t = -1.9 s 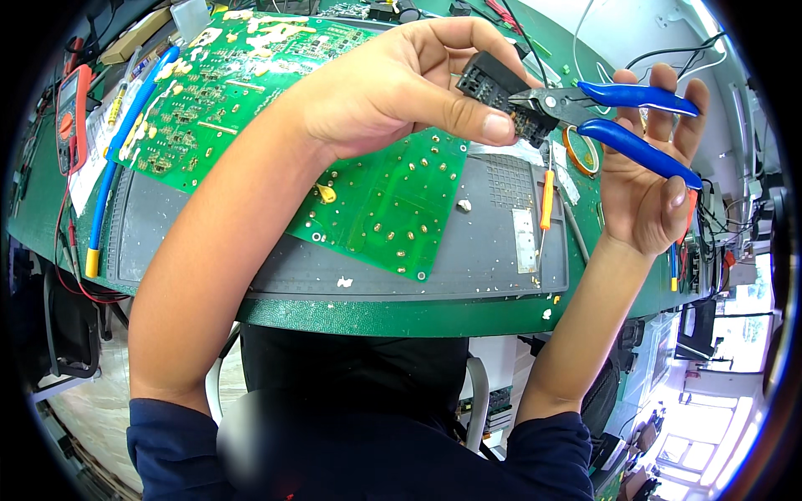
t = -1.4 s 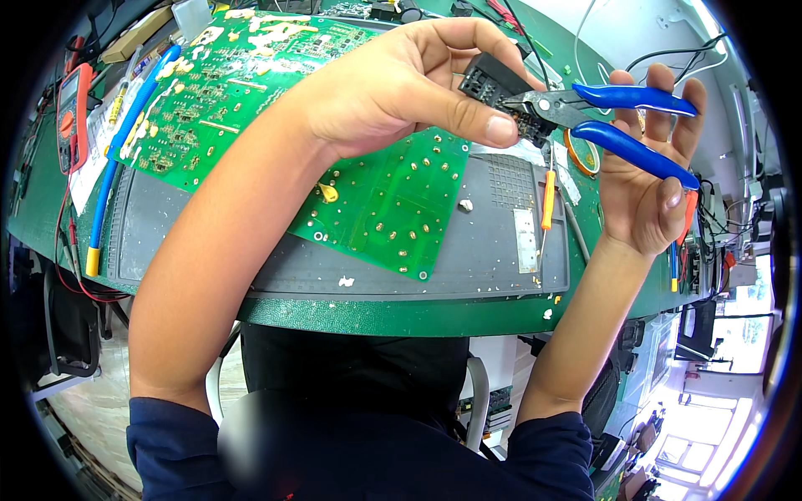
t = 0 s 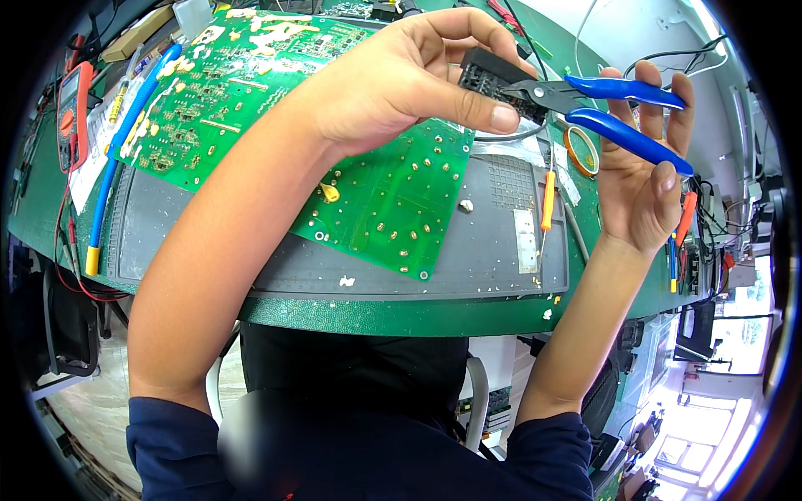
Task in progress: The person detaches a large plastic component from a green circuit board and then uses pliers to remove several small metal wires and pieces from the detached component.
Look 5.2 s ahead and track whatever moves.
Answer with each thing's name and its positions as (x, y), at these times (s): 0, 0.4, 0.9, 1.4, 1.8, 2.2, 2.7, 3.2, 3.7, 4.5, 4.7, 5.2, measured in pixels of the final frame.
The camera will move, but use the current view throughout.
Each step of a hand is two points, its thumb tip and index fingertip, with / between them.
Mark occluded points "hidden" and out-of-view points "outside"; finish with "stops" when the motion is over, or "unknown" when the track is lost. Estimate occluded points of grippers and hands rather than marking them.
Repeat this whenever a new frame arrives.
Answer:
black plastic connector block: (504, 86) (504, 85) (503, 86) (505, 90) (516, 93) (520, 98) (529, 135) (528, 148) (526, 157) (526, 164) stops
blue-handled cutting pliers: (589, 106) (591, 105) (591, 107) (590, 109) (598, 110) (605, 108) (612, 129) (607, 137) (607, 141) stops
left hand: (511, 113)/(517, 54) (517, 113)/(520, 54) (516, 114)/(521, 55) (523, 117)/(529, 57) (521, 121)/(534, 74) (526, 119)/(534, 77) (522, 156)/(545, 103) (517, 171)/(543, 114) (511, 183)/(542, 122) (509, 194)/(543, 131) stops
right hand: (671, 173)/(667, 71) (673, 175)/(672, 72) (672, 181)/(672, 73) (671, 179)/(671, 74) (681, 190)/(674, 73) (696, 186)/(669, 73) (697, 197)/(671, 79) (696, 205)/(676, 84) (701, 211)/(689, 92) stops

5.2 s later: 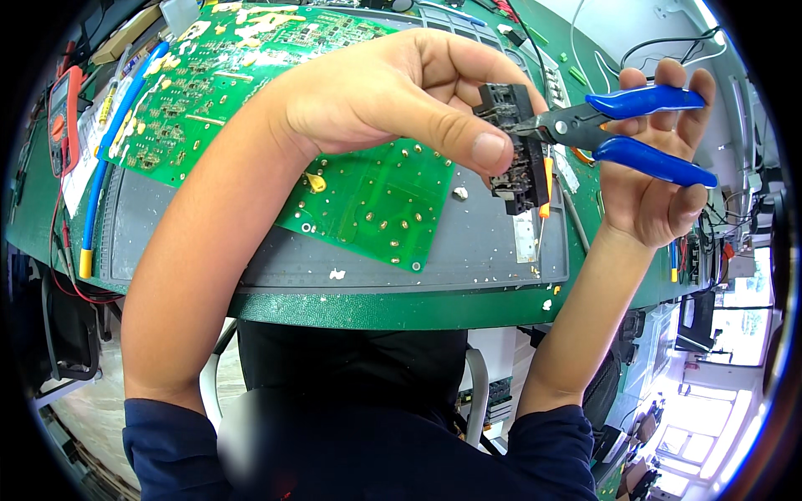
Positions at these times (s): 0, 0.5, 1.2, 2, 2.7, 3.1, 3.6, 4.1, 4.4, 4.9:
black plastic connector block: (520, 148) (511, 159) (499, 165) (489, 171) (486, 171) (482, 184) (476, 194) (499, 166) stops
blue-handled cutting pliers: (606, 130) (606, 134) (605, 139) (595, 140) (586, 139) (583, 150) (578, 159) (613, 132) (601, 130) (593, 131)
left hand: (502, 179)/(540, 116) (502, 189)/(533, 130) (499, 186)/(519, 134) (490, 200)/(494, 144) (498, 194)/(502, 139) (476, 207)/(499, 146) (466, 221)/(497, 165) (495, 186)/(517, 136) (492, 181)/(515, 132) (485, 185)/(519, 127)

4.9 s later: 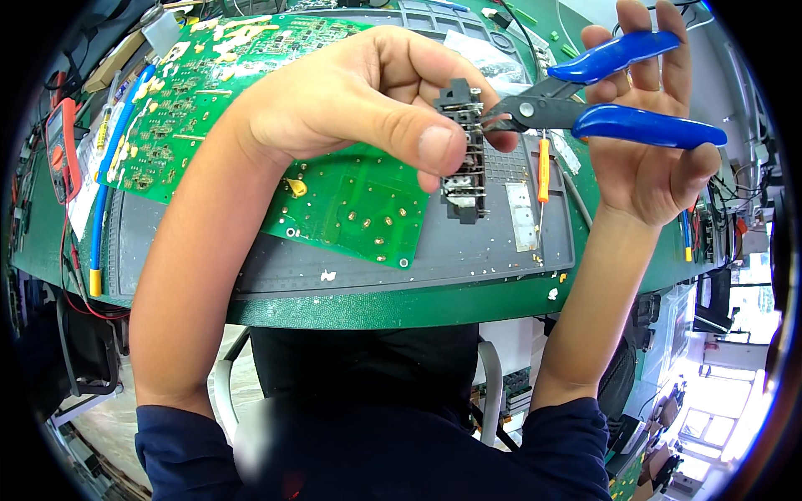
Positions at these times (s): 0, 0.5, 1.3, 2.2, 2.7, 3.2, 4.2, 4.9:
black plastic connector block: (469, 152) (474, 153) (473, 162) (480, 168) stops
left hand: (439, 173)/(495, 107) (442, 196)/(499, 113) (433, 211)/(501, 116) (439, 214)/(507, 119) stops
right hand: (717, 188)/(664, 1) (719, 193)/(666, 0) (718, 182)/(659, 2) (722, 178)/(653, 20) (717, 171)/(653, 23) (705, 181)/(659, 9) (713, 161)/(639, 19) (712, 166)/(643, 19)

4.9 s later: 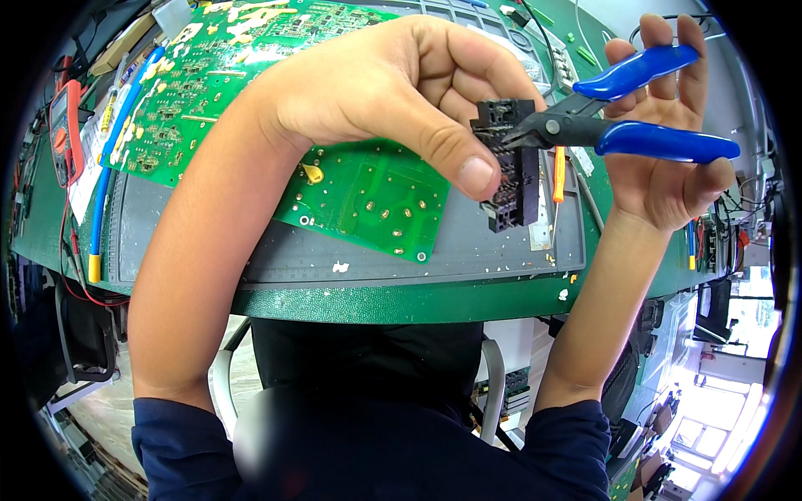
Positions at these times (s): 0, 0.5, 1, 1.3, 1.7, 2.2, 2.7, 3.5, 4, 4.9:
black plastic connector block: (511, 165) (511, 166) (510, 170) (513, 157) (511, 153) (515, 149) (517, 135) (522, 116) (524, 114) (525, 86)
blue-handled cutting pliers: (601, 119) (601, 122) (597, 123) (626, 117) (619, 128) (613, 125) (618, 115) (621, 98) (623, 98) (632, 81)
left hand: (477, 209)/(539, 122) (481, 212)/(535, 128) (478, 212)/(535, 132) (469, 204)/(535, 119) (463, 214)/(538, 112) (468, 204)/(531, 108) (474, 162)/(536, 88) (484, 122)/(541, 69) (483, 123)/(536, 73) (492, 85)/(528, 43)
right hand: (729, 178)/(666, 30) (730, 180)/(667, 30) (725, 173)/(664, 30) (739, 183)/(670, 30) (737, 185)/(669, 32) (735, 182)/(668, 30) (734, 177)/(670, 32) (734, 172)/(675, 31) (735, 166)/(677, 32) (733, 157)/(684, 33)

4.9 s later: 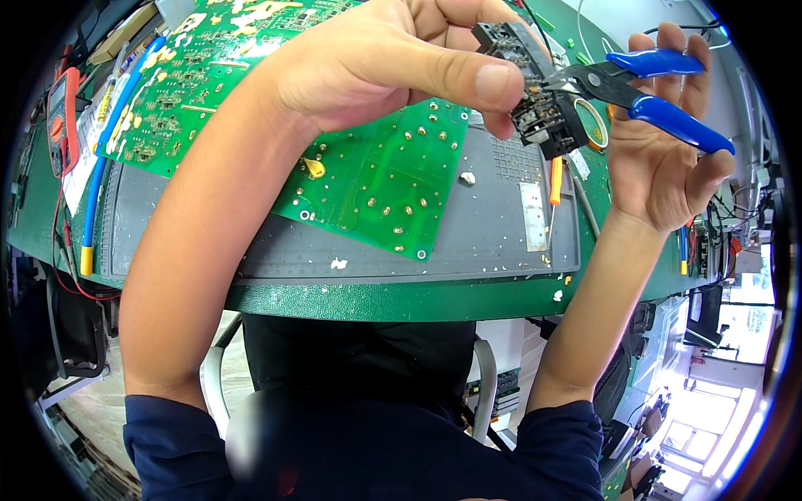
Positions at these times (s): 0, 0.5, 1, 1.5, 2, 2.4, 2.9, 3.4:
black plastic connector block: (534, 90) (536, 95) (536, 97) (531, 86) (521, 43) (516, 35) (514, 34) (511, 31)
blue-handled cutting pliers: (634, 89) (632, 89) (631, 93) (627, 88) (620, 59) (610, 55) (607, 53) (603, 51)
left hand: (505, 87)/(537, 49) (509, 93)/(538, 52) (510, 95)/(535, 55) (502, 75)/(536, 37) (513, 60)/(515, 12) (517, 55)/(518, 6) (524, 49)/outside (521, 51)/(515, 5)
right hand: (730, 166)/(687, 45) (731, 168)/(687, 46) (732, 163)/(690, 50) (726, 158)/(693, 53) (716, 127)/(677, 40) (708, 124)/(680, 40) unknown

